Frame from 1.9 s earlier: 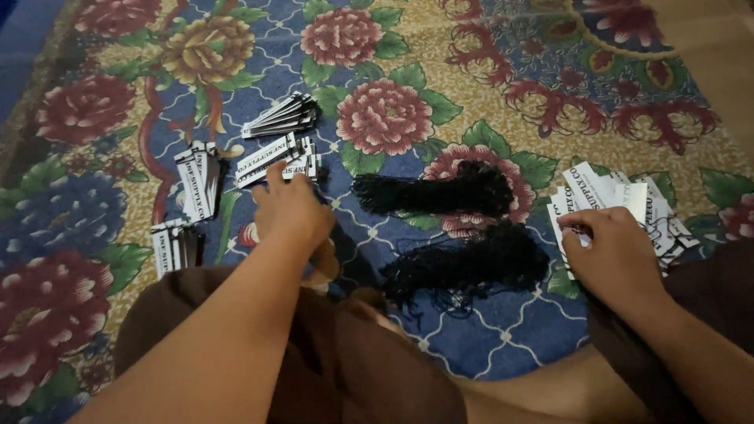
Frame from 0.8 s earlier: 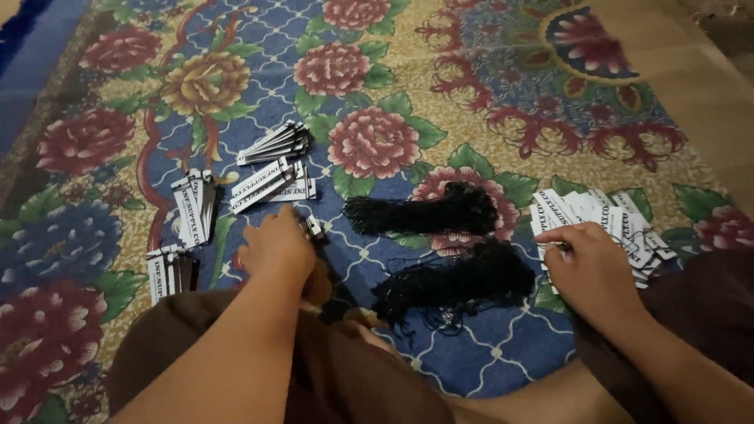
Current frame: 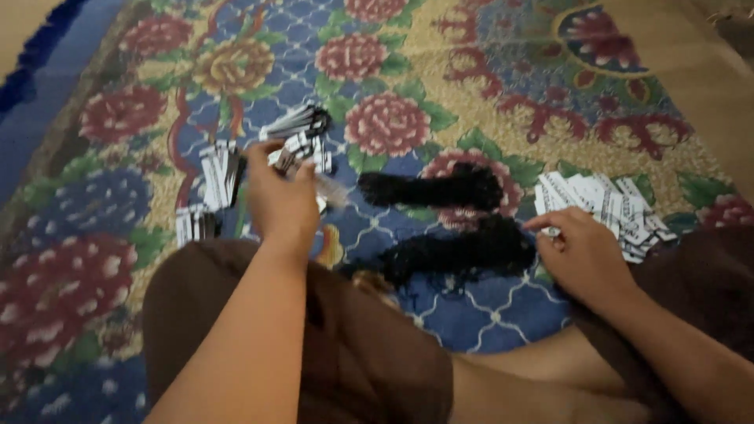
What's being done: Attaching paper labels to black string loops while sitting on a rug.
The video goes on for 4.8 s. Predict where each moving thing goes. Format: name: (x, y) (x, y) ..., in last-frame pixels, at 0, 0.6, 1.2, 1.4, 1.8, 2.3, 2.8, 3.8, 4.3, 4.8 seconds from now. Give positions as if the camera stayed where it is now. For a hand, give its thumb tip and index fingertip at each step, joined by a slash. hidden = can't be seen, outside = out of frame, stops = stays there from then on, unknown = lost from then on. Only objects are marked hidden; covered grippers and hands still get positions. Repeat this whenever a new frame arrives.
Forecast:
white printed paper label: (320, 186) (385, 221) (429, 232) (477, 317) (495, 264) (530, 281) (542, 278) (541, 305) (552, 284) (566, 265)
black string loop: hidden (467, 294) (489, 279) (500, 267) (474, 297) (491, 306) (501, 291) (514, 282) (531, 282) (530, 277)
left hand: (307, 170)/(282, 149) (364, 217)/(355, 204) (411, 242)/(403, 229) (459, 307)/(463, 302) (468, 263)/(466, 262) (501, 297)/(487, 289) (516, 294)/(495, 282) (513, 308)/(517, 296) (518, 283)/(521, 277) (520, 276)/(513, 268)
right hand: (546, 242)/(531, 230) (491, 281)/(484, 270) (495, 278)/(497, 275) (515, 265)/(511, 261) (486, 318)/(480, 306) (528, 307)/(516, 274) (512, 304)/(495, 267) (538, 275)/(526, 286) (555, 270)/(534, 266) (535, 270)/(519, 257)

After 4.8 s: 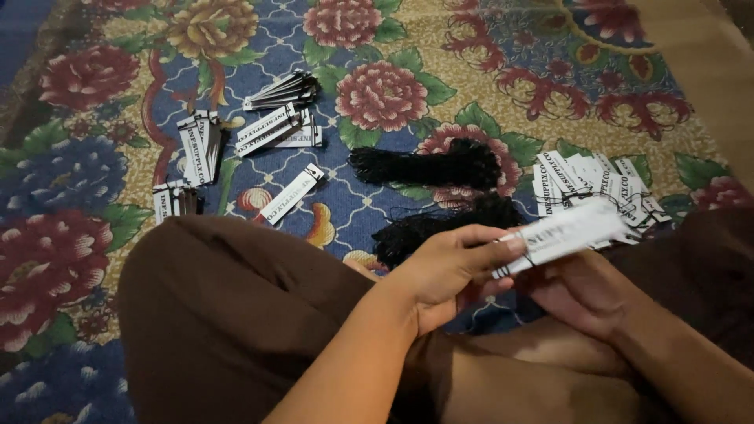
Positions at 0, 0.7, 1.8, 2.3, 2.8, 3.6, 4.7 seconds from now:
white printed paper label: (558, 237) (491, 213) (583, 162) hidden hidden hidden hidden
white printed paper label: (292, 194) (292, 194) (308, 170) (312, 139) (366, 153) (482, 224) (500, 229)
black string loop: (523, 250) (469, 230) hidden hidden hidden hidden hidden
left hand: (516, 247)/(507, 241) (469, 233)/(458, 238) (306, 186)/(297, 162) (317, 148)/(320, 146) (334, 150)/(321, 142) (458, 240)/(457, 229) (470, 234)/(473, 239)
right hand: (528, 243)/(511, 231) (497, 244)/(478, 248) (582, 177)/(587, 155) (530, 203)/(527, 179) (506, 258)/(509, 250) (510, 257)/(514, 256) (494, 276)/(493, 269)

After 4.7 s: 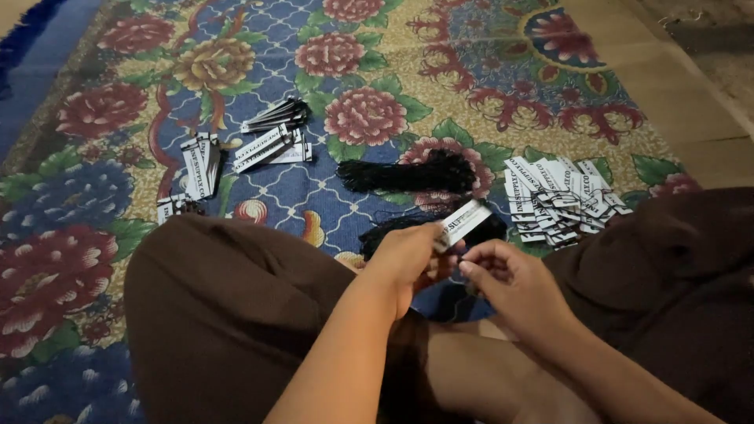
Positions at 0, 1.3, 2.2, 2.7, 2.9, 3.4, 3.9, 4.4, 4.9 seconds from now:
white printed paper label: (463, 223) (500, 228) (509, 253) (454, 204) (452, 219) (464, 236) (491, 215) (479, 190) (471, 184)
black string loop: (456, 256) (465, 250) (480, 248) (445, 239) (440, 233) (464, 243) (457, 230) (459, 225) (471, 226)
left hand: (439, 229)/(445, 237) (475, 245)/(471, 250) (483, 267)/(487, 268) (441, 226)/(437, 226) (442, 233)/(435, 234) (450, 254)/(468, 233) (454, 234)/(460, 227) (458, 230)/(459, 231) (449, 224)/(446, 221)
right hand: (464, 268)/(464, 263) (476, 256)/(458, 242) (498, 239)/(498, 255) (467, 240)/(458, 251) (457, 254)/(451, 270) (469, 252)/(466, 269) (464, 245)/(462, 266) (468, 240)/(473, 237) (485, 221)/(486, 220)

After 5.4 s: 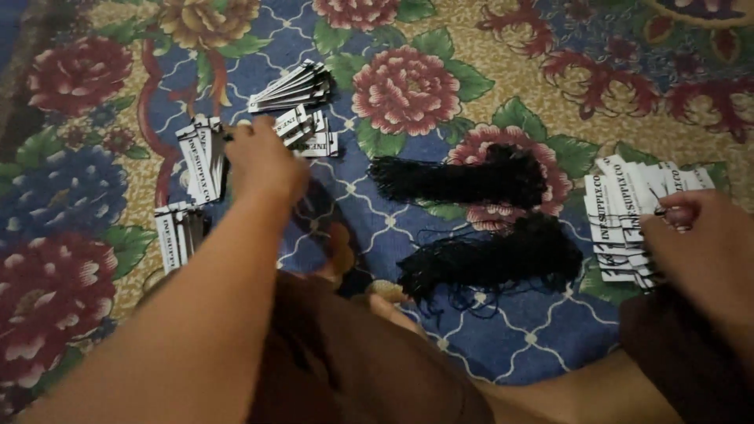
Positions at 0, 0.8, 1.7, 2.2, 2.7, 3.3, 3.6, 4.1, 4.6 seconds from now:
white printed paper label: hidden hidden (338, 189) (318, 216) (284, 155) (406, 215) (417, 223) (454, 243) (538, 324)
small stack of white paper labels: (299, 133) (341, 192) (356, 218) stops
black string loop: hidden hidden hidden hidden hidden (500, 287) (504, 284) (517, 281) (523, 270)
left hand: (291, 163)/(269, 125) (333, 219)/(319, 203) (337, 213)/(323, 194) (331, 201)/(315, 185) (290, 165)/(282, 154) (402, 206)/(385, 178) (409, 215)/(401, 196) (446, 235)/(436, 221) (511, 305)/(512, 303)
right hand: (654, 223)/(672, 211) (638, 233)/(643, 209) (633, 247)/(632, 216) (627, 247)/(625, 221) (625, 251)/(625, 222) (525, 293)/(521, 280) (527, 293)/(516, 281) (532, 286)/(534, 277) (557, 268)/(559, 264)

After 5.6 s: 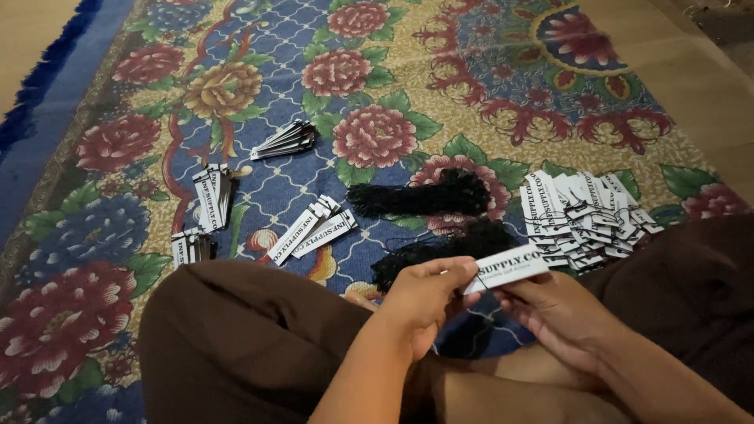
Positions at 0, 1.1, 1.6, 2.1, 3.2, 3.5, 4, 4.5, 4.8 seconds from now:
white printed paper label: (504, 270) (481, 244) (499, 292) (497, 230) (510, 253) (510, 234) (551, 204) stops
white printed paper label: (298, 232) (298, 232) (298, 232) (298, 232) (298, 232) (298, 232) (307, 205) (301, 201) (298, 182)
black string loop: (479, 280) (463, 280) (475, 267) (471, 253) (491, 261) (494, 264) hidden hidden hidden
left hand: (467, 270)/(474, 265) (451, 257)/(454, 249) (478, 287)/(477, 277) (453, 243)/(461, 236) (475, 258)/(474, 254) (442, 235)/(440, 240) (297, 222)/(304, 197) (289, 212)/(296, 202) (300, 198)/(299, 186)
right hand: (508, 284)/(495, 279) (483, 301)/(469, 301) (491, 254)/(488, 253) (499, 273)/(480, 279) (511, 253)/(508, 234) (519, 230)/(525, 227) (562, 215)/(580, 181) (507, 249)/(511, 225) (499, 281)/(497, 271)

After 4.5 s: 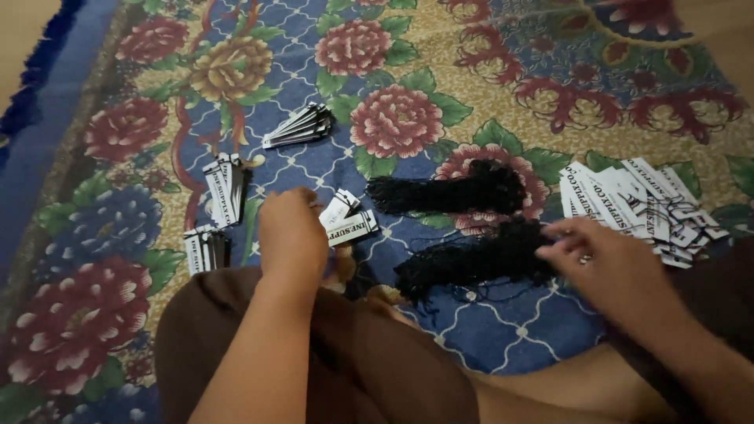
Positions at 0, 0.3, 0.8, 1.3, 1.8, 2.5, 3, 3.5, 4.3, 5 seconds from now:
white printed paper label: (318, 208) (315, 192) (364, 229) (441, 274) (551, 350) (522, 290) (531, 294) (584, 328) (507, 297) (577, 289)
black string loop: hidden (520, 284) (523, 288) (535, 293) (527, 285) (499, 294) (508, 304) (537, 320) (493, 291) (536, 288)
left hand: (305, 214)/(313, 202) (317, 204)/(316, 189) (334, 215)/(333, 201) (414, 253)/(407, 240) (515, 334)/(512, 304) (483, 302)/(499, 308) (491, 288)/(493, 286) (530, 316)/(530, 319) (480, 286)/(473, 283) (517, 296)/(517, 288)
right hand: (549, 262)/(554, 234) (536, 294)/(533, 282) (548, 300)/(537, 283) (556, 298)/(552, 293) (556, 286)/(548, 276) (525, 308)/(508, 302) (552, 316)/(532, 313) (545, 290)/(527, 272) (536, 322)/(525, 324) (574, 289)/(551, 270)

